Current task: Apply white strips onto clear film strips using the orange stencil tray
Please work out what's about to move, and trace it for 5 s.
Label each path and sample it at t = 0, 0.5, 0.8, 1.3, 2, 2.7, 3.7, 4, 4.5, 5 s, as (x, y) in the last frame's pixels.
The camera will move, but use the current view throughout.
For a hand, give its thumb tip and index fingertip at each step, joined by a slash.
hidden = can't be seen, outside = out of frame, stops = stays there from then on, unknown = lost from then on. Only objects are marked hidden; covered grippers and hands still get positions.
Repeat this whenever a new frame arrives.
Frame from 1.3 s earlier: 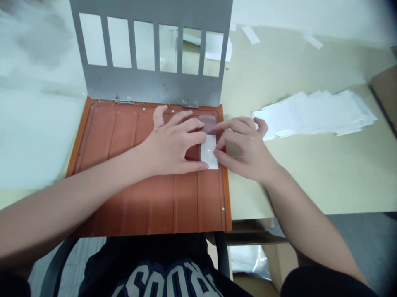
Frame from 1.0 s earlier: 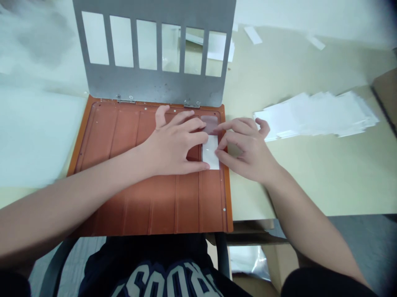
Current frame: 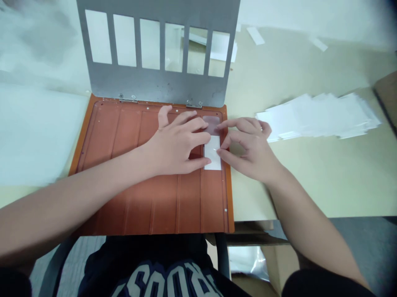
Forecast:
short clear film strip: (212, 126) (212, 126) (212, 126) (211, 126) (211, 126) (211, 126) (210, 128) (211, 130) (212, 133) (211, 143)
left hand: (206, 160)/(203, 149) (207, 159)/(202, 150) (207, 159)/(202, 150) (207, 158)/(202, 150) (206, 158)/(203, 150) (206, 154)/(200, 153) (205, 155)/(204, 151) (206, 154)/(204, 150) (208, 158)/(203, 129) (208, 158)/(209, 132)
right hand: (222, 150)/(226, 155) (222, 149)/(226, 155) (222, 149)/(225, 154) (222, 149)/(217, 153) (208, 169)/(213, 141) (211, 153)/(212, 131) (211, 147)/(213, 126) (212, 147)/(214, 126) (210, 149)/(214, 131) (211, 150)/(214, 144)

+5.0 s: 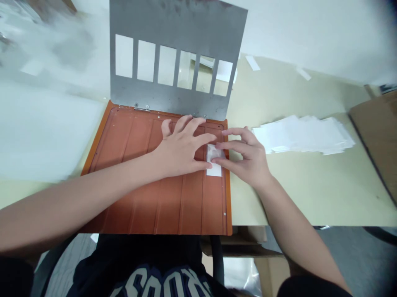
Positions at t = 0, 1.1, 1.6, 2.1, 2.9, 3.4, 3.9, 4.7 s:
left hand: (211, 165)/(213, 142) (208, 163)/(211, 154) (209, 164)/(209, 155) (210, 163)/(209, 152) stops
right hand: (215, 157)/(217, 152) (221, 160)/(214, 164) (223, 161)/(214, 164) (224, 160)/(214, 166) (226, 161)/(212, 162) (225, 163)/(211, 165) (228, 164)/(215, 165) (236, 155)/(223, 164)

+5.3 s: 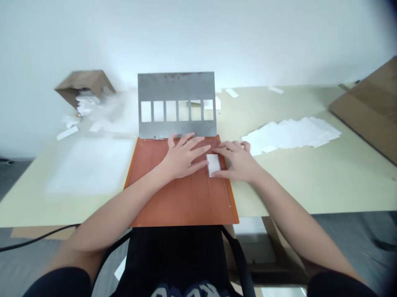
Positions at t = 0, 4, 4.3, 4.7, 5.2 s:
large clear backing sheet: hidden (95, 171) (95, 171) (87, 174) (86, 139)
left hand: (207, 161)/(209, 149) (61, 186)/(59, 185) (68, 180)/(57, 179) (52, 179)/(54, 177) (65, 187)/(47, 161)

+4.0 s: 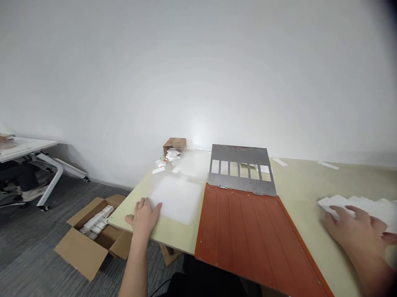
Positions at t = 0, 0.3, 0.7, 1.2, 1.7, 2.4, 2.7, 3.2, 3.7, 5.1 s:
large clear backing sheet: (176, 199) (176, 199) (175, 198) (215, 174) (236, 203) (243, 205) (248, 201) (251, 203) (262, 216) (259, 207)
long translucent film strip: hidden hidden hidden hidden hidden hidden (251, 194) (257, 198) (265, 208) (261, 199)
left hand: (157, 202)/(151, 202) (161, 199)/(151, 196) (158, 195)/(154, 194) (198, 198)/(194, 181) (237, 217)/(222, 197) (244, 215)/(250, 218) (242, 215)/(253, 216) (247, 220)/(257, 222) (254, 223)/(266, 224) (251, 220)/(264, 222)

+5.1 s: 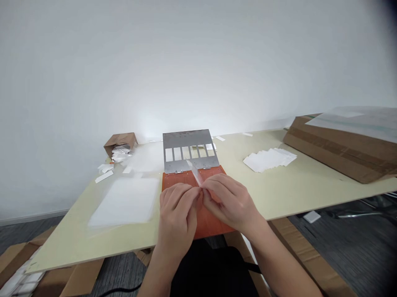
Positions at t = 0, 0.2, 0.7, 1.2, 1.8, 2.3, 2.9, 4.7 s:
large clear backing sheet: (198, 183) (206, 194) (201, 206) (208, 217) (213, 222) (223, 244) (205, 242) (207, 242)
long translucent film strip: (197, 176) (207, 200) (200, 199) (210, 195) (213, 200) (224, 186) (227, 187) (229, 190)
long translucent film strip: hidden hidden hidden (192, 193) (195, 199) (203, 226) (199, 233) (185, 220)
left hand: (192, 197)/(201, 194) (195, 198)/(203, 195) (193, 195)/(210, 198) (200, 199)/(209, 195) (202, 206)/(211, 201) (202, 246)/(213, 241) (187, 252)/(204, 251) (198, 236)/(197, 236)
right hand: (209, 189)/(203, 194) (213, 187)/(207, 192) (209, 203)/(206, 204) (211, 203)/(211, 207) (216, 187)/(216, 191) (223, 166)/(224, 169) (222, 173)/(220, 173) unknown

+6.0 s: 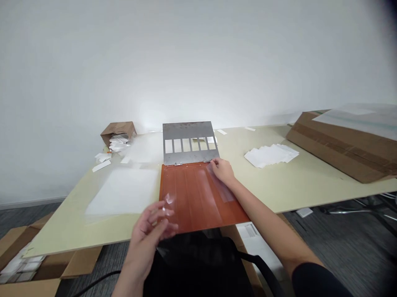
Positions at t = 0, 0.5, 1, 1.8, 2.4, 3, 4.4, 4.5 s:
large clear backing sheet: (166, 211) (140, 156) (142, 147) hidden hidden hidden hidden hidden
left hand: (169, 217)/(162, 204) (122, 153)/(122, 156) (141, 147)/(131, 146) (230, 214)/(225, 201) (230, 219)/(224, 204) (223, 209)/(217, 196) (143, 207)/(127, 194) (146, 209)/(131, 193)
right hand: (213, 162)/(211, 164) (211, 174)/(211, 172) (208, 174)/(209, 170) (211, 176)/(210, 171) (212, 174)/(211, 170) (212, 172)/(210, 168) (222, 169)/(221, 168) (222, 170)/(221, 168)

